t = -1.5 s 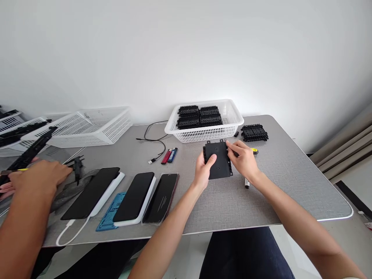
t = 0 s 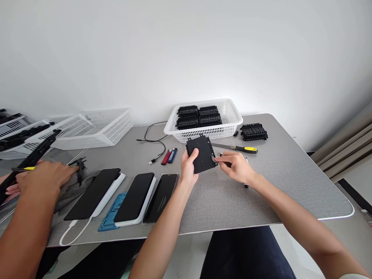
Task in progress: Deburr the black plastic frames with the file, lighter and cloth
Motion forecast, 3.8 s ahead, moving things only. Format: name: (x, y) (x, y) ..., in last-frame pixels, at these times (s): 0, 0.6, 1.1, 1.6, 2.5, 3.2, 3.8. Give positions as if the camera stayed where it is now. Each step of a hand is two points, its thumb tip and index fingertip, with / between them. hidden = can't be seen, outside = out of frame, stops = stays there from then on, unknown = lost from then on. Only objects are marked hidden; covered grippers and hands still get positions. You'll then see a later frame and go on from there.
black plastic frame: (202, 154) (212, 156) (214, 155) (219, 145) (215, 149) (211, 146) (222, 156)
gray cloth: (224, 163) (234, 161) (232, 165) (229, 164) stops
left hand: (199, 148)/(198, 146) (205, 161)/(206, 167) (213, 159)/(208, 148) (210, 152)/(207, 145) (210, 151)/(211, 151) (206, 151)/(206, 150) (218, 162)/(220, 149)
right hand: (222, 163)/(211, 163) (227, 149)/(225, 148) (223, 152)/(221, 145) (226, 153)/(229, 144) (221, 159)/(221, 154) (225, 151)/(222, 148) (224, 149)/(218, 144)

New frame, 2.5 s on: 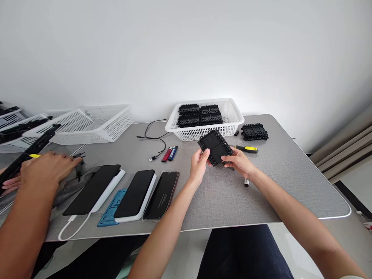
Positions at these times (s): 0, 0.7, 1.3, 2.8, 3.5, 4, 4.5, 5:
black plastic frame: (216, 147) (212, 144) (223, 154) (214, 148) (216, 148) (216, 148) (213, 148) (216, 152)
white marker pen: (246, 180) (246, 180) (246, 180) (253, 134) (231, 151) (230, 151) (237, 148) (233, 157)
left hand: (211, 150)/(212, 150) (207, 150)/(207, 149) (219, 161)/(221, 147) (212, 151)/(210, 144) (214, 152)/(212, 146) (214, 152)/(212, 146) (210, 150)/(209, 146) (212, 151)/(212, 149)
right hand: (222, 158)/(222, 153) (226, 150)/(223, 147) (226, 148)/(220, 143) (253, 132)/(252, 127) (222, 156)/(222, 158) (222, 157)/(223, 160) (226, 152)/(224, 155) (225, 158)/(224, 157)

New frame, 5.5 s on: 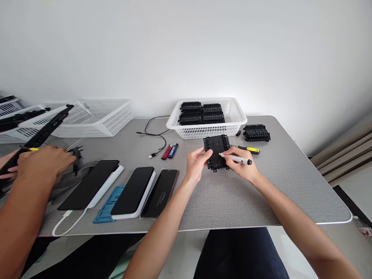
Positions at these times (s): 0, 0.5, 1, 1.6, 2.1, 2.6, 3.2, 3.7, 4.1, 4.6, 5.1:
black plastic frame: (217, 152) (218, 153) (222, 156) (222, 157) (214, 151) (214, 151) (218, 159) (210, 96) (208, 106) stops
white marker pen: (235, 158) (239, 155) (237, 152) (239, 150) (247, 156) (249, 164) (252, 173) stops
left hand: (214, 151)/(214, 148) (214, 151)/(214, 149) (219, 154)/(217, 150) (219, 153)/(218, 151) (209, 149)/(209, 148) (209, 148)/(209, 147) (215, 149)/(216, 147) (202, 96)/(200, 92) (201, 107)/(201, 104) (190, 98)/(191, 97) (210, 138)/(212, 134)
right hand: (226, 158)/(224, 158) (229, 153)/(226, 151) (230, 151)/(225, 145) (233, 150)/(227, 141) (245, 158)/(239, 148) (254, 173)/(246, 168) (225, 144)/(229, 151) (220, 93)/(220, 96) (216, 106)/(218, 107) (246, 91)/(245, 90) (250, 142)/(247, 123)

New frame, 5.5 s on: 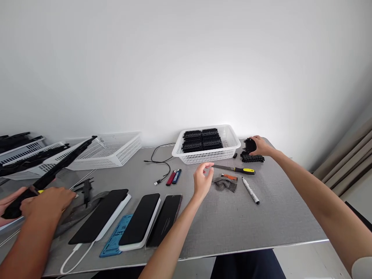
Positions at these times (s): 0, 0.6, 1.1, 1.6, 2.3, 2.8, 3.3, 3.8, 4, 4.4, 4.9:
black plastic frame: (249, 146) (223, 166) (217, 163) (225, 164) (222, 163) (218, 160) (220, 161) (226, 163) (227, 163) (226, 162) (231, 165)
orange lighter: (230, 177) (230, 177) (230, 177) (230, 177) (230, 177) (229, 177) (243, 163) (244, 163) (246, 162) (237, 171) (228, 181)
left hand: (211, 169)/(213, 166) (218, 167)/(219, 166) (210, 167)/(211, 167) (215, 169)/(217, 166) (213, 167)/(213, 165) (210, 166)/(210, 164) (212, 167)/(211, 164) (216, 169)/(216, 164) (219, 171)/(218, 165) (218, 171)/(218, 165) (222, 174)/(223, 167)
right hand: (249, 155)/(248, 139) (221, 177)/(220, 155) (231, 168)/(233, 158) (235, 165)/(235, 165) (237, 163)/(231, 164) (228, 177)/(229, 177) (240, 164)/(241, 165) (239, 162)/(243, 168) (243, 160)/(243, 166) (238, 164)/(235, 173) (226, 173)/(227, 182)

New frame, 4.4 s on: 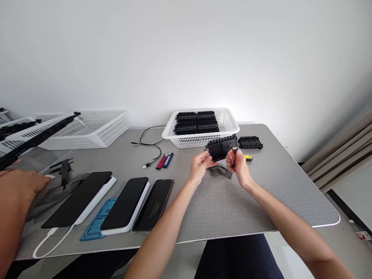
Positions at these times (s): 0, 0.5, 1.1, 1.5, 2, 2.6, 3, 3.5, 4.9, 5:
black plastic frame: (222, 147) (228, 150) (234, 154) (233, 153) (228, 152) (225, 150) (225, 150) (232, 153) (225, 147) (226, 150)
orange lighter: (234, 157) (224, 167) (227, 169) (228, 168) (234, 164) (243, 158) (238, 162) (227, 168) (243, 151) (243, 150)
left hand: (213, 156)/(213, 150) (218, 159)/(219, 152) (222, 161)/(224, 159) (221, 162)/(223, 156) (219, 161)/(220, 154) (216, 158)/(217, 151) (216, 158)/(217, 151) (222, 161)/(224, 155) (221, 162)/(215, 151) (224, 164)/(218, 152)
right hand: (235, 150)/(232, 159) (222, 158)/(223, 168) (223, 161)/(224, 168) (225, 160)/(226, 166) (232, 155)/(233, 161) (243, 149)/(243, 155) (235, 150)/(236, 160) (223, 160)/(225, 167) (233, 147)/(242, 153) (233, 147)/(243, 154)

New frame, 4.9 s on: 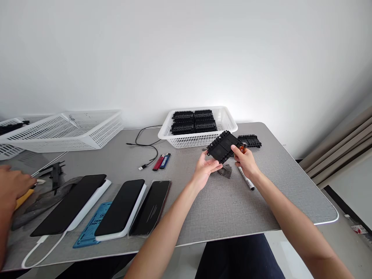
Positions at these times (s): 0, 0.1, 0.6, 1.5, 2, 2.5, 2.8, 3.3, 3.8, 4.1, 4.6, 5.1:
black plastic frame: (224, 146) (224, 150) (226, 156) (227, 152) (228, 154) (226, 153) (214, 148) (219, 151) (219, 150) (220, 149) (228, 152) (230, 154)
orange lighter: (242, 150) (242, 150) (242, 150) (232, 165) (234, 164) (236, 159) (240, 152) (245, 150) (242, 151) (227, 166) (226, 171) (227, 169)
left hand: (220, 162)/(214, 151) (223, 164)/(217, 151) (219, 159)/(218, 152) (220, 163)/(220, 155) (222, 165)/(222, 155) (221, 163)/(220, 155) (213, 156)/(208, 152) (211, 155)/(212, 152) (212, 157)/(209, 153) (214, 157)/(211, 153) (218, 160)/(218, 158) (219, 161)/(221, 155)
right hand: (232, 146)/(241, 152) (232, 146)/(242, 153) (232, 148)/(239, 155) (227, 158)/(230, 164) (229, 157)/(231, 163) (235, 150)/(235, 158) (230, 150)/(237, 154) (233, 148)/(234, 151) (241, 144)/(240, 151) (226, 155)/(225, 165) (221, 163)/(223, 170) (222, 163)/(225, 168)

